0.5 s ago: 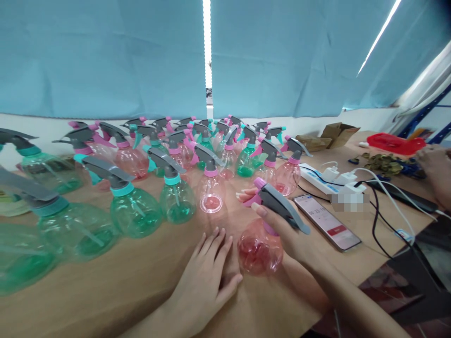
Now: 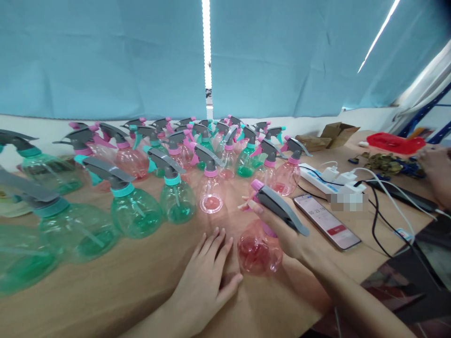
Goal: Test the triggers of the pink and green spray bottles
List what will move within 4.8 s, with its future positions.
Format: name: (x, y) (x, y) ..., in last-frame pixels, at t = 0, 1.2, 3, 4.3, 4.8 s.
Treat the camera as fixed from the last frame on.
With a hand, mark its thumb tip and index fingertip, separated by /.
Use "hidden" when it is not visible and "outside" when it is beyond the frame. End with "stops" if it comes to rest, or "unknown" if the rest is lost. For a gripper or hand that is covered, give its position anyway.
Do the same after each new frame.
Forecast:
pink spray bottle with grey head: (263, 238) (265, 245) (260, 237) hidden (257, 203)
left hand: (239, 275)/(234, 241) (240, 250)/(240, 236) (238, 244)/(242, 230) (235, 239)/(240, 228) (231, 240)/(235, 226)
right hand: (252, 205)/(255, 213) (255, 208)/(247, 207) (253, 207)/(246, 200) unknown

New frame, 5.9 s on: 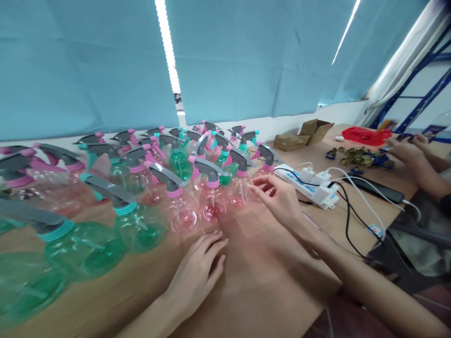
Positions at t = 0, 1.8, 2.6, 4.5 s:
pink spray bottle with grey head: (239, 186) (169, 306) (137, 330) hidden
left hand: (219, 254)/(229, 245) outside/(176, 273) (181, 331)/(176, 274) (178, 326)/(175, 275)
right hand: (249, 189)/(250, 185) (126, 296)/(135, 281) (115, 295)/(139, 284) unknown

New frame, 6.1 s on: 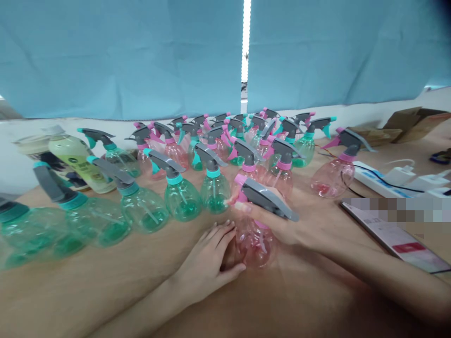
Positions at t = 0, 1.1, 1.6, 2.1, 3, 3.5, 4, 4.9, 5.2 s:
pink spray bottle with grey head: (255, 235) (255, 231) (258, 231) (258, 232) (258, 233) (259, 236) (257, 236) (292, 235) (335, 206)
left hand: (244, 267)/(240, 234) (244, 266)/(240, 233) (245, 265)/(240, 233) (244, 264)/(241, 234) (245, 266)/(241, 234) (245, 266)/(240, 234) (244, 266)/(239, 234) (243, 259)/(242, 233) (265, 257)/(269, 235)
right hand: (235, 206)/(232, 210) (236, 206)/(225, 198) (240, 201)/(246, 212) (238, 204)/(229, 202) (238, 206)/(232, 202) (242, 206)/(254, 215) (238, 207)/(242, 215) (285, 239)/(280, 197) (330, 202)/(340, 201)

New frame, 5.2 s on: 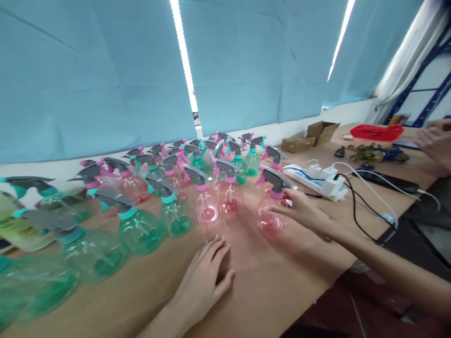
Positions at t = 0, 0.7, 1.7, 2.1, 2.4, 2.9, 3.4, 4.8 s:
pink spray bottle with grey head: (273, 208) (252, 180) (254, 184) stops
pink spray bottle with grey head: (272, 167) (272, 167) (292, 164) (264, 225) (218, 266) (212, 261) (200, 255) (204, 246)
left hand: (229, 270)/(231, 248) (252, 252)/(254, 234) (253, 250)/(257, 233) (256, 265)/(241, 226) (233, 286)/(213, 239) (235, 293)/(213, 240) (214, 287)/(205, 247) (213, 283)/(207, 251)
right hand: (265, 207)/(274, 204) (245, 177)/(251, 173) (291, 156)/(291, 156) (266, 215)/(263, 211) (212, 267)/(214, 250) (183, 249)/(183, 242) (182, 231)/(192, 236) (187, 234)/(183, 219)

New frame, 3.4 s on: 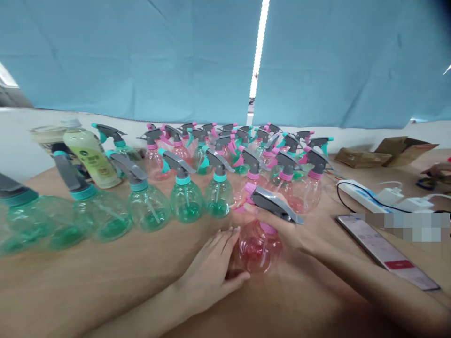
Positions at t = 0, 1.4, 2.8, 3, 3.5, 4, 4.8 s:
right hand: (246, 208)/(252, 217) (247, 213)/(240, 197) (249, 207)/(260, 215) (250, 206)/(259, 214) (249, 209)/(242, 198) (248, 208)/(243, 201) (249, 206)/(247, 208)

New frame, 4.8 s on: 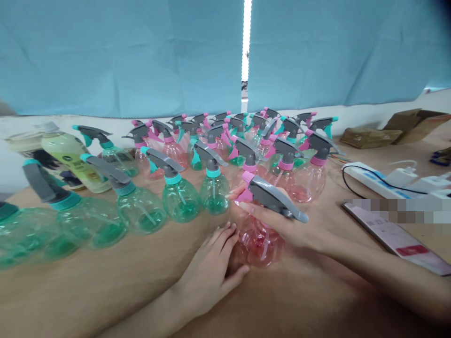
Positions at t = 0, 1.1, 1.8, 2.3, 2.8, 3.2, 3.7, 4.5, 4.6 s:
right hand: (242, 205)/(241, 206) (243, 206)/(238, 203) (245, 205)/(249, 209) (244, 207)/(236, 200) (245, 207)/(250, 211) (247, 206)/(253, 212) (245, 206)/(238, 198) (243, 207)/(241, 201) (242, 206)/(240, 203)

